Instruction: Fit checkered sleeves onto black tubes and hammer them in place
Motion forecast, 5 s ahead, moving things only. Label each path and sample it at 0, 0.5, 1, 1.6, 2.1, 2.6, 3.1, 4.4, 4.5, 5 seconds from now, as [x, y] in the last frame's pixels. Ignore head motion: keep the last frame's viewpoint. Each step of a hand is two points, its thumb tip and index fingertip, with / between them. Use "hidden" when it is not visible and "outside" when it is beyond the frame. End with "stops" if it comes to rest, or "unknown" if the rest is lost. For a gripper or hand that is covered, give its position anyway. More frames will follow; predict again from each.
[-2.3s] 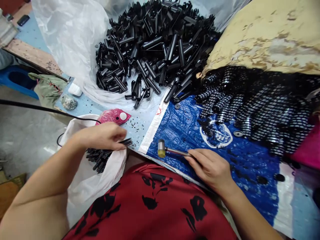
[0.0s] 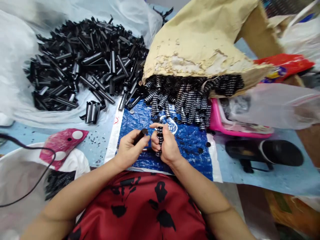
small hammer with yellow tip: [147, 150] [147, 150] [147, 150] [147, 150] [147, 150] [147, 150] [144, 136] [136, 153] stops
black plastic tube: [139, 137] [141, 142] [121, 130] [130, 145] [134, 149] [134, 148] [118, 138] hidden hidden hidden
checkered sleeve: [159, 140] [158, 133] [134, 143] [135, 163] [138, 151] [137, 149] [120, 139] hidden hidden hidden
black plastic tube: hidden hidden hidden hidden hidden hidden hidden [89, 113] [88, 111] [116, 129]
left hand: [147, 136]/[143, 142] [154, 145]/[147, 142] [129, 123]/[130, 130] [143, 153]/[138, 135] [140, 140]/[141, 141] [137, 140]/[140, 140] [122, 144]/[118, 140] [92, 112]/[89, 114] [88, 111]/[87, 113] [113, 134]/[117, 128]
right hand: [165, 123]/[150, 127] [162, 120]/[155, 122] [139, 159]/[139, 145] [131, 187]/[139, 143] [133, 163]/[144, 137] [132, 163]/[141, 133] [153, 143]/[150, 140] [149, 133]/[149, 129] [154, 121]/[150, 117] [142, 122]/[138, 122]

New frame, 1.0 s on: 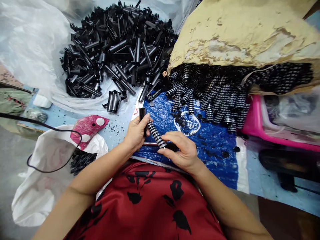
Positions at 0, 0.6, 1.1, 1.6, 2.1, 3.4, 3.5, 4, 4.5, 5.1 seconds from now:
small hammer with yellow tip: [155, 145] [155, 145] [155, 145] [155, 145] [167, 128] [159, 145] stops
black plastic tube: [142, 120] [152, 135] [156, 140] [154, 139] [137, 128] hidden hidden hidden hidden hidden
checkered sleeve: [156, 135] [157, 154] [160, 143] [158, 140] [138, 129] hidden hidden hidden hidden hidden
black plastic tube: hidden hidden hidden hidden hidden [111, 101] [111, 99] [137, 119] [139, 122] [157, 133]
checkered sleeve: hidden hidden hidden hidden hidden hidden hidden [166, 127] [161, 138] [172, 132]
left hand: [153, 113]/[151, 121] [166, 145]/[161, 126] [163, 132]/[163, 133] [159, 132]/[160, 132] [140, 134]/[136, 130] [114, 100]/[111, 102] [111, 98]/[110, 101] [134, 123]/[139, 118] [141, 122]/[139, 119] [167, 138]/[164, 136]
right hand: [160, 152]/[162, 137] [150, 176]/[165, 135] [152, 154]/[169, 130] [151, 154]/[165, 125] [175, 137]/[171, 134] [170, 126]/[170, 123] [177, 114]/[172, 110] [166, 114]/[159, 114] [160, 124]/[153, 129] [183, 116]/[164, 119]

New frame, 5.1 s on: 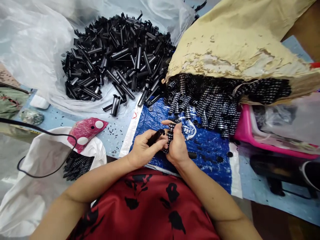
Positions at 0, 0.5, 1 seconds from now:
checkered sleeve: [170, 136] [163, 132] [157, 145]
left hand: [165, 142]/[162, 140] [165, 140]/[162, 136] [151, 130]/[154, 140]
right hand: [180, 122]/[162, 124] [171, 127]/[159, 124] [149, 161]/[165, 131]

